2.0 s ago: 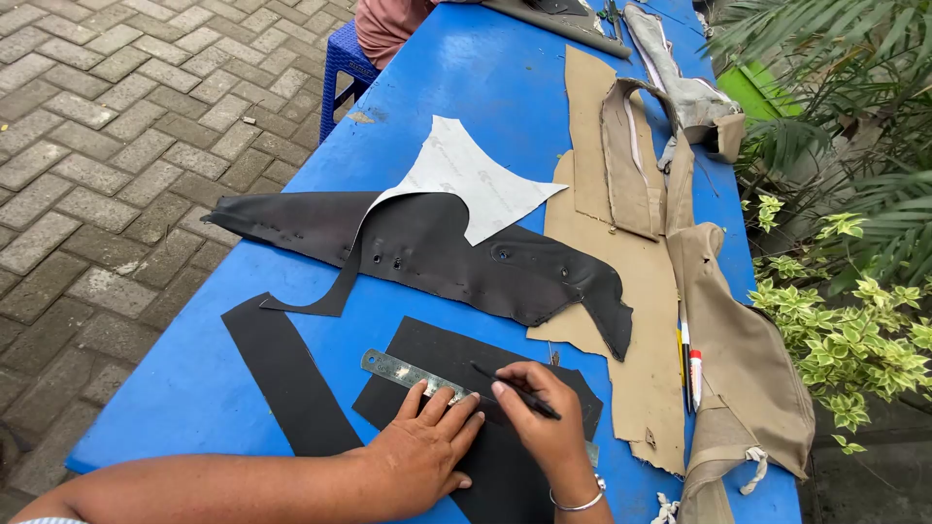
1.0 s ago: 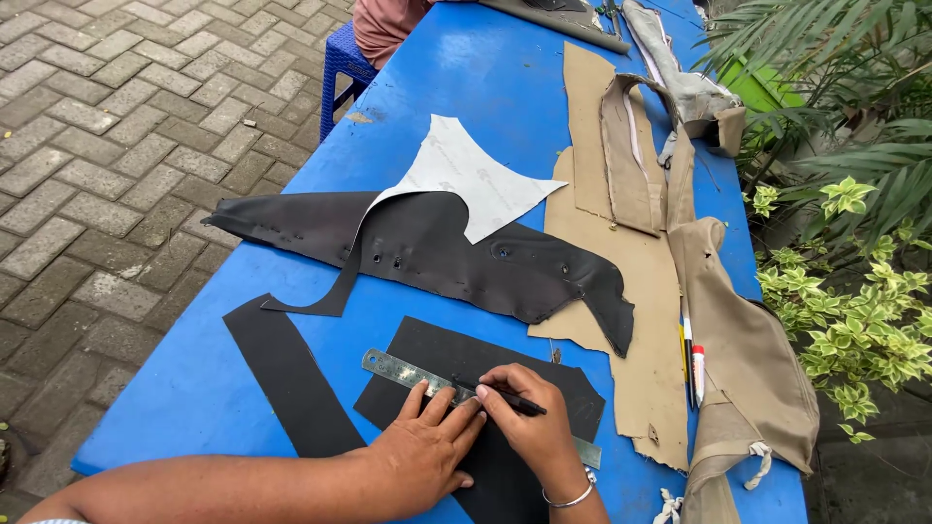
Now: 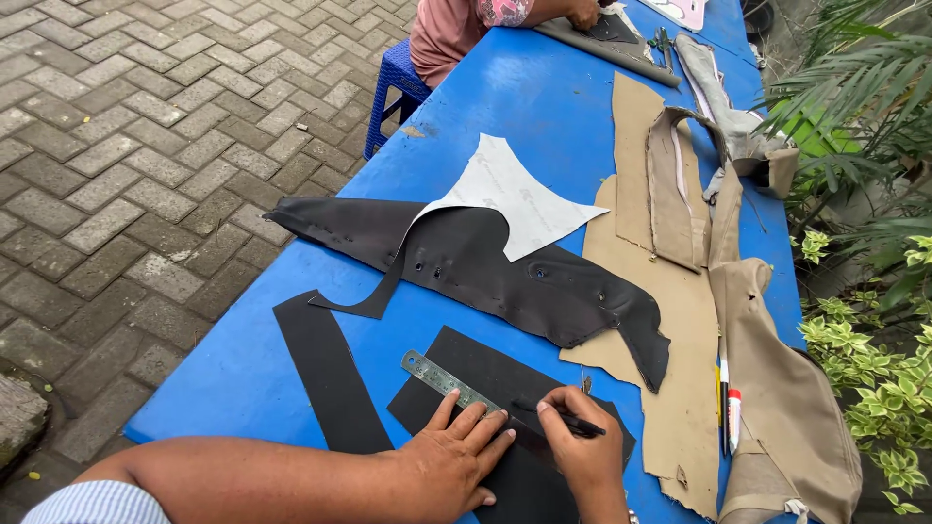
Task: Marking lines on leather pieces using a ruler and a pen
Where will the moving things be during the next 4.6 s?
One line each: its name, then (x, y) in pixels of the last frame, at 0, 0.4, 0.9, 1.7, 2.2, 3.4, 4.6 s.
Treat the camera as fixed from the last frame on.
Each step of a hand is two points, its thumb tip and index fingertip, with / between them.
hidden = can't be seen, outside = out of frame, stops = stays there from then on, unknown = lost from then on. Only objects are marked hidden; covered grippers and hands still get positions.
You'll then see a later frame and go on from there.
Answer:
black pen: (559, 418) (553, 413) (577, 412) (570, 411) (581, 412) (552, 414) (530, 416)
right hand: (544, 407)/(541, 417) (538, 404)/(532, 411) (566, 399)/(561, 410) (557, 400)/(553, 410) (566, 399)/(565, 410) (537, 405)/(533, 410) (513, 406)/(513, 403)

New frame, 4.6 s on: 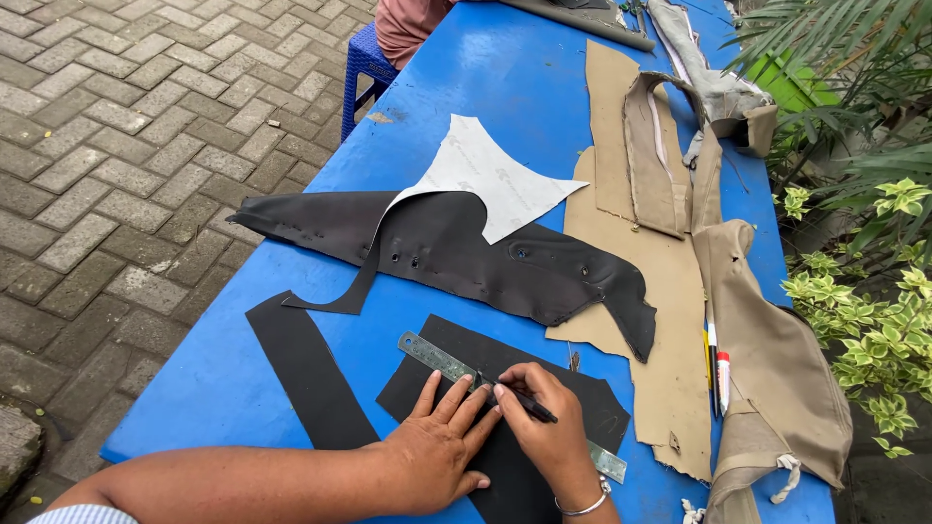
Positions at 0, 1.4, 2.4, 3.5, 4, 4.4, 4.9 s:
black pen: (518, 397) (548, 394) (562, 388) (558, 395) (564, 397) (566, 398) (543, 397)
right hand: (501, 389)/(500, 386) (533, 385)/(530, 389) (544, 377)/(543, 374) (545, 386)/(541, 390) (550, 388)/(545, 388) (551, 388)/(549, 394) (523, 384)/(523, 378)

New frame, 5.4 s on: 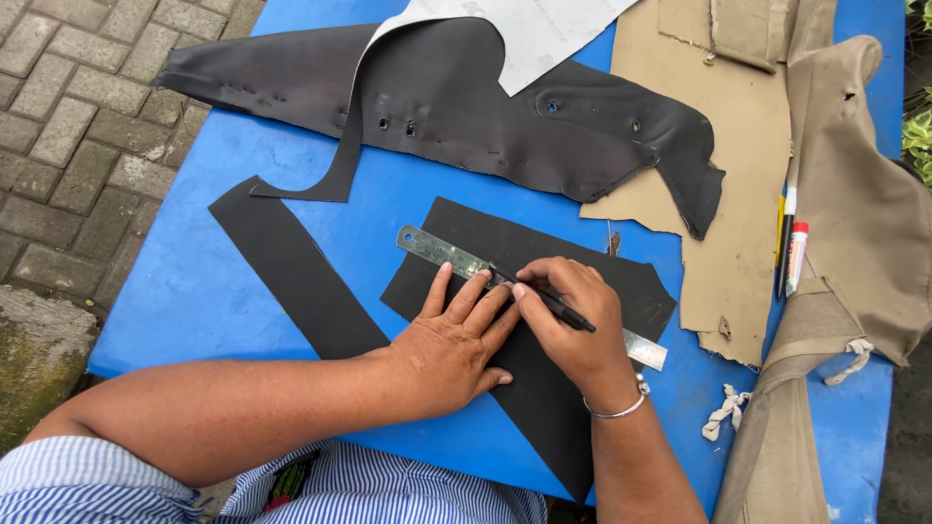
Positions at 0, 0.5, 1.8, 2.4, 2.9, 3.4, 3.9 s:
black pen: (542, 297) (562, 294) (560, 294) (582, 291) (564, 293) (546, 299) (559, 297)
right hand: (518, 286)/(517, 280) (536, 280)/(536, 278) (532, 277)/(534, 276) (562, 274)/(561, 275) (539, 274)/(540, 271) (521, 283)/(523, 285) (534, 281)/(536, 280)

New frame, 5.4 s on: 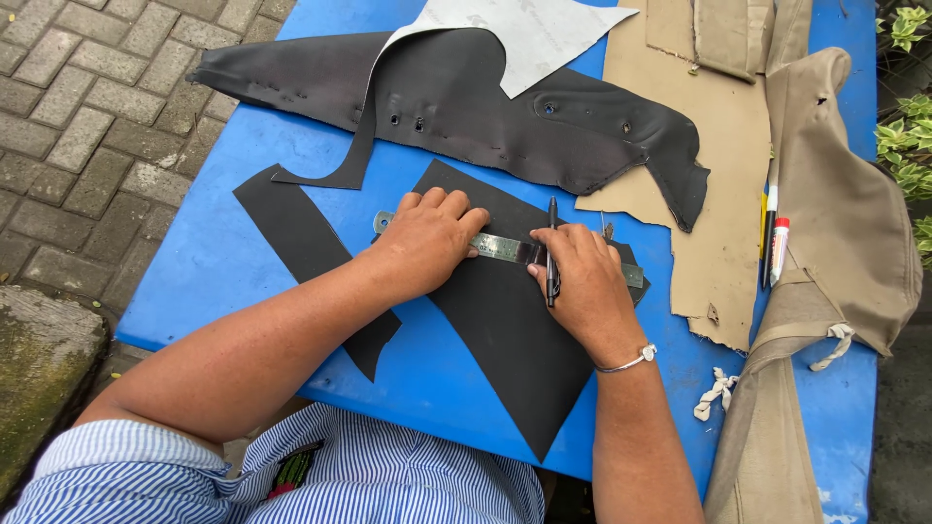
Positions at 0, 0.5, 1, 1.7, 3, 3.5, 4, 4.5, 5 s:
steel ruler: (508, 250) (511, 258) (526, 231) (524, 232) (519, 230) (518, 230) (520, 230) (526, 231) (532, 234)
black pen: (552, 253) (552, 256) (560, 255) (553, 246) (530, 195) (485, 170) (579, 212) (601, 219) (608, 222)
left hand: (473, 252)/(477, 223) (472, 263)/(467, 243) (483, 217)/(490, 218) (500, 263)/(500, 218) (499, 266)/(509, 232) (502, 272)/(507, 233) stops
right hand: (532, 265)/(536, 233) (538, 267)/(539, 248) (553, 252)/(548, 245) (548, 253)/(541, 233) (513, 186)/(513, 183) (469, 168)/(475, 170) (564, 203)/(566, 206) (582, 215)/(588, 218) (591, 220)/(597, 223)

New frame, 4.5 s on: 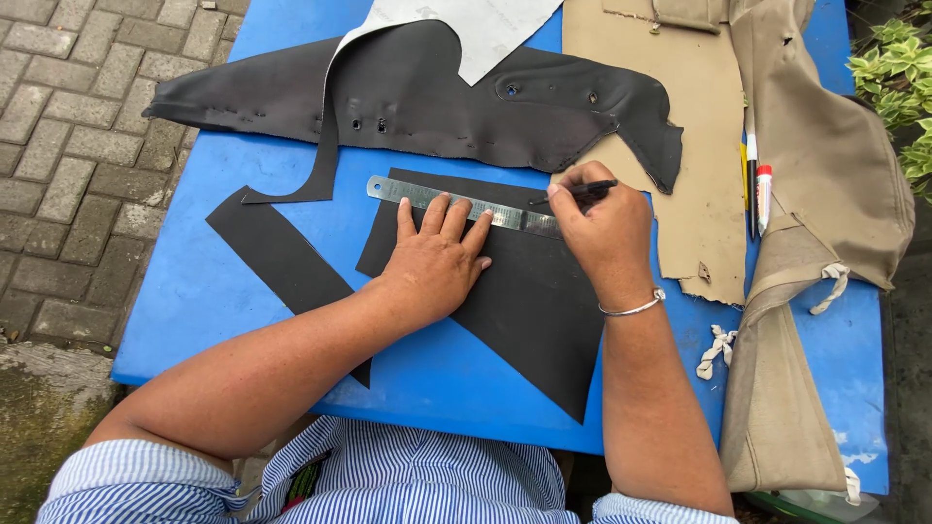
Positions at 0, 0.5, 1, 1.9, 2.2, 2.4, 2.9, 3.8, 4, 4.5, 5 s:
black pen: (574, 192) (582, 194) (607, 192) (630, 191) (597, 193) (624, 190) (535, 195) (604, 192) (597, 189) (614, 192) (499, 197)
right hand: (555, 191)/(561, 193) (564, 195)/(571, 197) (594, 191)/(603, 196) (624, 196)/(630, 202) (580, 193)/(588, 199) (611, 187)/(618, 195) (516, 190)/(525, 189) (591, 191)/(599, 196) (581, 188)/(589, 189) (602, 189)/(607, 195) (478, 193)/(483, 184)

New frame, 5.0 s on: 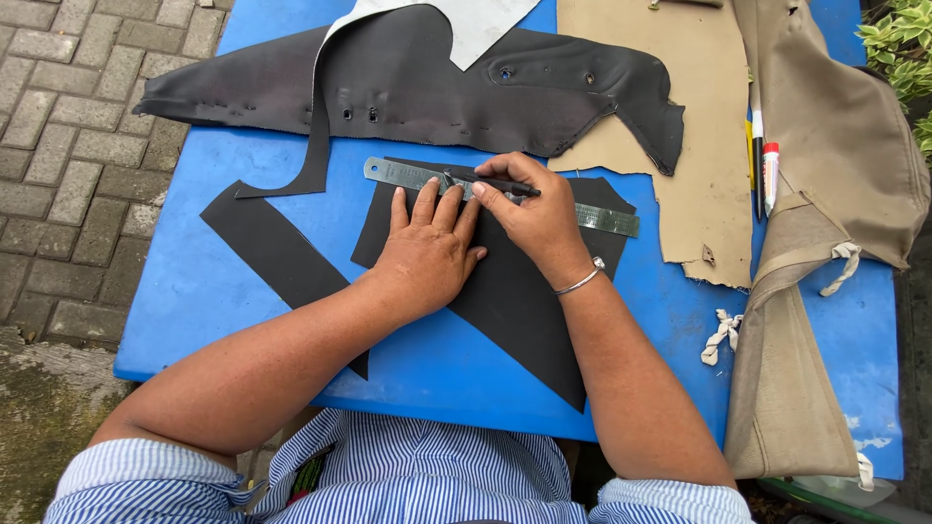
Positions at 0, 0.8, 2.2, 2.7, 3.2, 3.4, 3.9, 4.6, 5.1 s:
black pen: (494, 183) (519, 182) (527, 179) (532, 176) (595, 171) (521, 179) (563, 172) (553, 172) (612, 170)
right hand: (471, 180)/(477, 170) (502, 179)/(504, 174) (510, 169)/(514, 169) (516, 166)/(520, 168) (582, 167)/(588, 170) (502, 170)/(510, 172) (549, 161)/(549, 167) (538, 163)/(540, 165) (599, 164)/(605, 166)

